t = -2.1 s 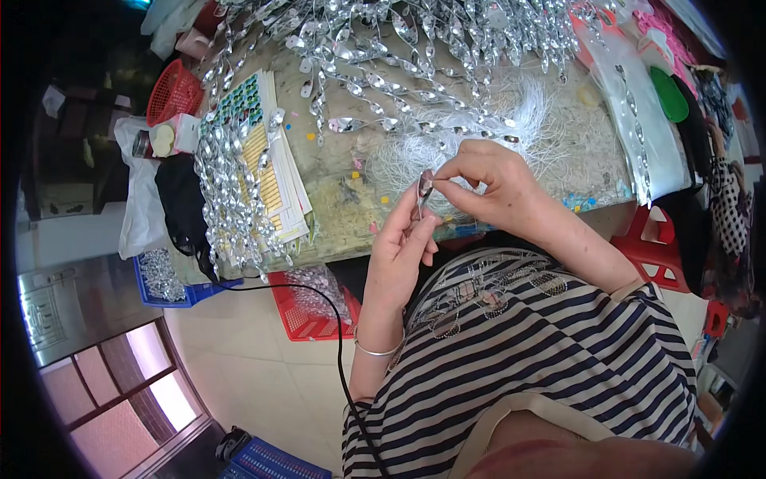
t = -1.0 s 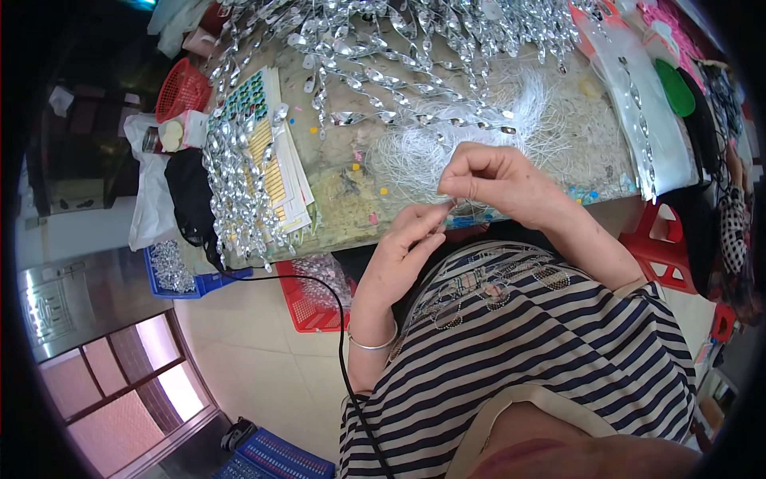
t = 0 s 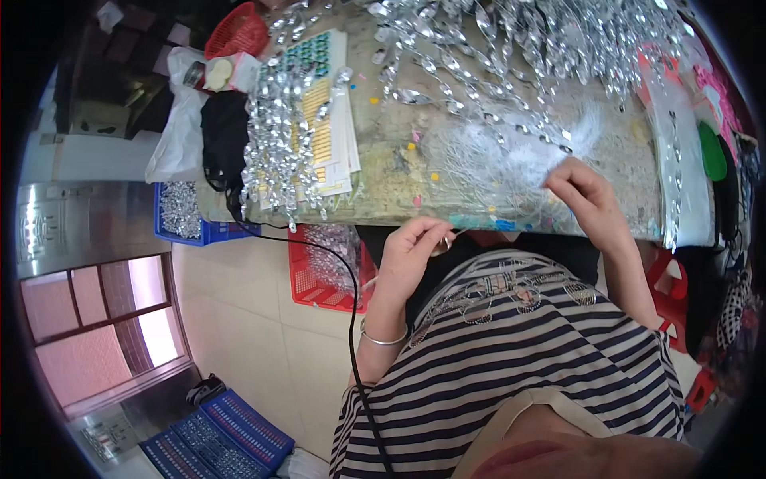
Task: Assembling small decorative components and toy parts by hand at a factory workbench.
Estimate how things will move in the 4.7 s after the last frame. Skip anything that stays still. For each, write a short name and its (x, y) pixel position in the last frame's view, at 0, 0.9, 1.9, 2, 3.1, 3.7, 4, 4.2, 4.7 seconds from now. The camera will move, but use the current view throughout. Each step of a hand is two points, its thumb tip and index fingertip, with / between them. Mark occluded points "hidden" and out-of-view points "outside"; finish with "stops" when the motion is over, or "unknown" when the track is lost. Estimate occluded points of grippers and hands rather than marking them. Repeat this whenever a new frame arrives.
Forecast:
twisted silver spiral strip: (442, 245) hidden hidden hidden hidden (408, 251) hidden hidden hidden
thin white string: (497, 208) (497, 187) (518, 207) (518, 207) (515, 207) (508, 196) (507, 202) (508, 201) (501, 201)
left hand: (441, 228)/(446, 228) (478, 209)/(485, 208) (490, 216)/(499, 217) (490, 216)/(499, 217) (494, 208)/(497, 193) (489, 206)/(491, 199) (491, 210)/(494, 205) (492, 208)/(495, 204) (482, 211)/(481, 203)
right hand: (553, 185)/(549, 190) (514, 165)/(505, 165) (507, 182)/(497, 179) (507, 187)/(497, 183) (508, 191)/(501, 187) (522, 181)/(504, 186) (515, 193)/(501, 191) (516, 196)/(504, 191) (521, 190)/(527, 185)

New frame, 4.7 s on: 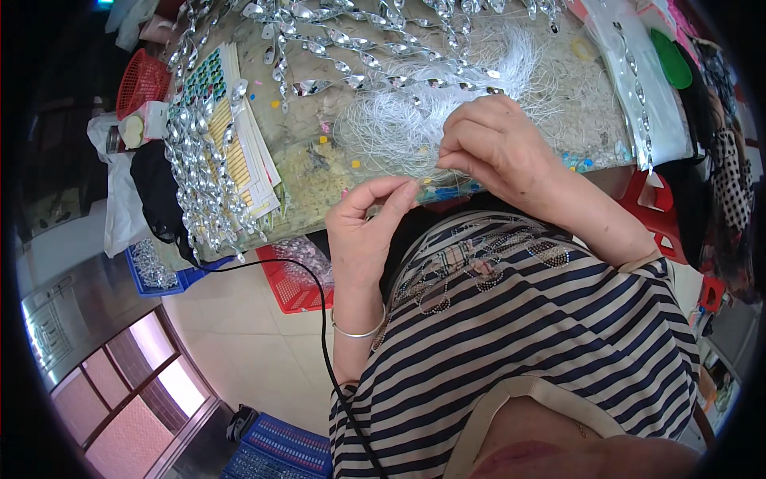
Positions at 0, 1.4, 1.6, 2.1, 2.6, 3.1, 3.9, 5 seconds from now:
thin white string: (429, 175) (420, 176) (416, 175) (409, 173) (410, 174) (412, 173) (412, 179) (446, 166)
left hand: (410, 191)/(408, 182) (411, 184)/(412, 182) (416, 184)/(418, 184) (403, 185)/(403, 180) (410, 186)/(408, 181) (403, 180)/(412, 174) (410, 189)/(410, 179) (417, 202)/(421, 193)
right hand: (448, 157)/(454, 149) (426, 165)/(428, 165) (415, 165)/(421, 167) (433, 163)/(423, 159) (429, 176)/(423, 166) (422, 178)/(423, 171) (423, 174)/(416, 171) (458, 97)/(462, 110)

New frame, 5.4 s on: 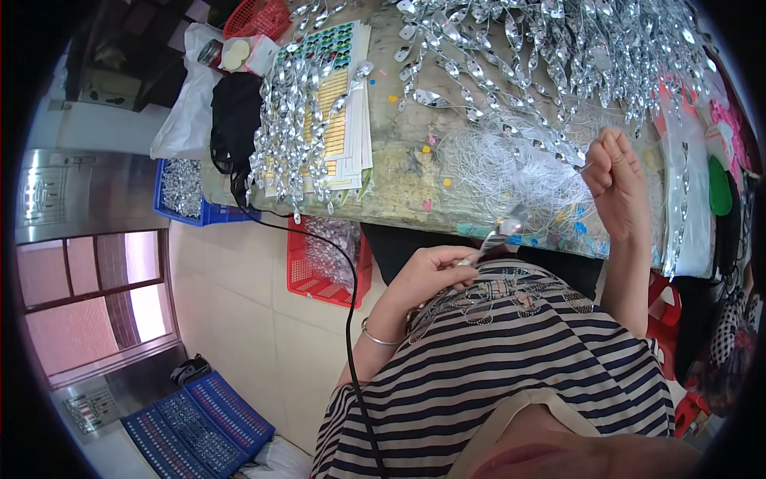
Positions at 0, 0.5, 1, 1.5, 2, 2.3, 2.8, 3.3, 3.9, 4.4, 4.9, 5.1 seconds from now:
twisted silver spiral strip: (473, 256) (324, 128) (283, 117) hidden hidden hidden hidden hidden hidden hidden hidden hidden
twisted silver spiral strip: (506, 129) (506, 129) (506, 129) (509, 127) (498, 154) (485, 184) (393, 229) (401, 240) (400, 245) (411, 230) (420, 239) (424, 237)
thin white string: hidden hidden hidden hidden hidden hidden hidden hidden (438, 133) (451, 150) (508, 181) (510, 186)
left hand: (472, 270)/(477, 257) (346, 172)/(353, 178) (288, 153)/(271, 135) (378, 189)/(373, 168) (422, 193)/(415, 168) (432, 170)/(408, 126) (397, 176)/(401, 163) (408, 187)/(412, 177) (404, 191)/(411, 182) (436, 184)/(434, 165) (454, 201)/(454, 202) (457, 205)/(456, 198)
right hand: (611, 136)/(602, 139) (591, 146)/(578, 132) (543, 159)/(534, 154) (457, 111)/(451, 105) unknown

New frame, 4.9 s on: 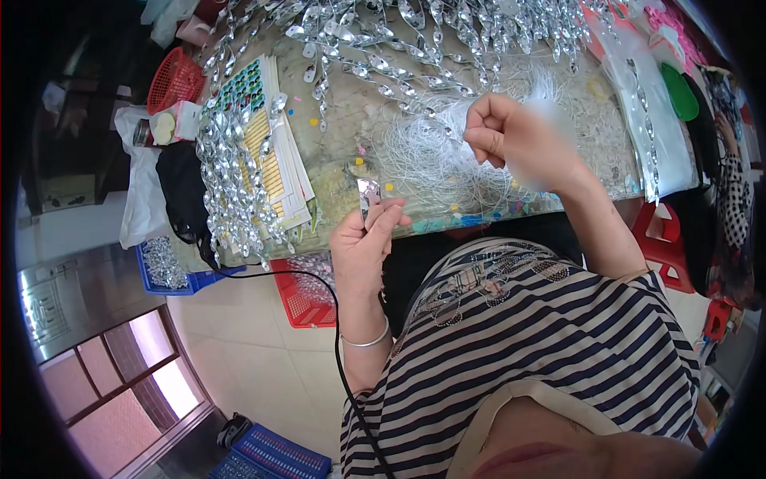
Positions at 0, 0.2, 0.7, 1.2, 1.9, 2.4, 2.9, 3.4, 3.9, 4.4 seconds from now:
twisted silver spiral strip: (377, 254) (381, 249) (386, 204) (401, 202) (403, 196) (399, 227) (402, 185) (405, 186) (413, 191) (426, 195)
thin white string: (438, 171) (445, 173) (451, 186) (452, 216) (448, 181) (438, 175) (427, 161) (427, 162) (426, 164) (432, 166)
left hand: (394, 208)/(396, 208) (400, 210)/(398, 202) (425, 203)/(429, 196) (441, 205)/(441, 201) (429, 197)/(430, 200) (410, 191)/(415, 178) (414, 196)/(406, 161) (421, 198)/(408, 163) (425, 206)/(410, 168) (433, 213)/(421, 170)
right hand: (468, 135)/(472, 137) (479, 137)/(474, 133) (472, 166)/(467, 155) (480, 169)/(478, 162) (472, 160)/(462, 135) (460, 164)/(453, 162) (446, 161)/(445, 159) (445, 166)/(445, 161) (439, 170)/(442, 165) (439, 180)/(437, 158)

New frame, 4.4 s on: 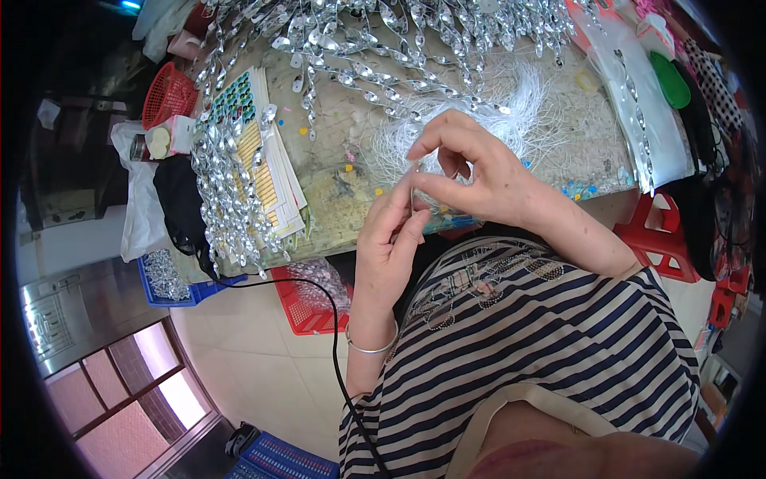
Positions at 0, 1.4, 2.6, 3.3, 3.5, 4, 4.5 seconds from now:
thin white string: (416, 169) (424, 195) (424, 199) (421, 199) (425, 201) (431, 199) (424, 203)
left hand: (420, 216)/(407, 174) (364, 243)/(364, 234) (416, 208)/(422, 201) (412, 210)/(416, 202) (418, 211)/(422, 204) stops
right hand: (423, 182)/(420, 162) (487, 157)/(485, 154) (431, 192)/(428, 189) (433, 199)/(424, 193) (432, 199)/(425, 195) (437, 188)/(428, 190) (432, 199)/(422, 196)

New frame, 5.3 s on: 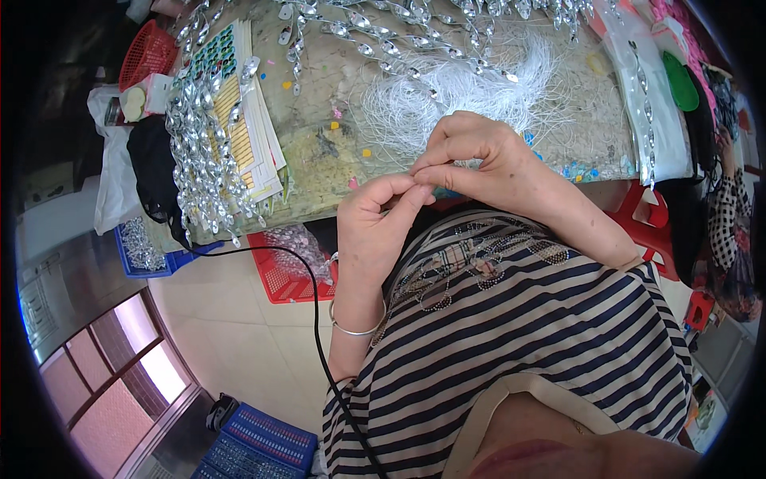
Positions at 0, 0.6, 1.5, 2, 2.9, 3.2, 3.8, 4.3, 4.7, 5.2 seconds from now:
thin white string: (416, 180) (414, 164) (429, 175) (428, 170) (429, 169) (426, 155) (406, 171) (421, 180) (416, 181) (413, 180)
left hand: (423, 188)/(424, 183) (415, 177)/(415, 163) (422, 187)/(423, 179) (416, 185)/(417, 178) (409, 190)/(406, 179) (408, 184)/(406, 175) (400, 184)/(405, 176) (409, 191)/(409, 195) (415, 193)/(417, 194) (412, 193)/(410, 187)
right hand: (430, 179)/(423, 170) (432, 162)/(421, 157) (442, 171)/(429, 169) (442, 167)/(431, 163) (451, 152)/(456, 150) (447, 141)/(438, 163) (428, 196)/(421, 187) (427, 169)/(428, 170) (421, 172)/(412, 172) (438, 183)/(428, 175)

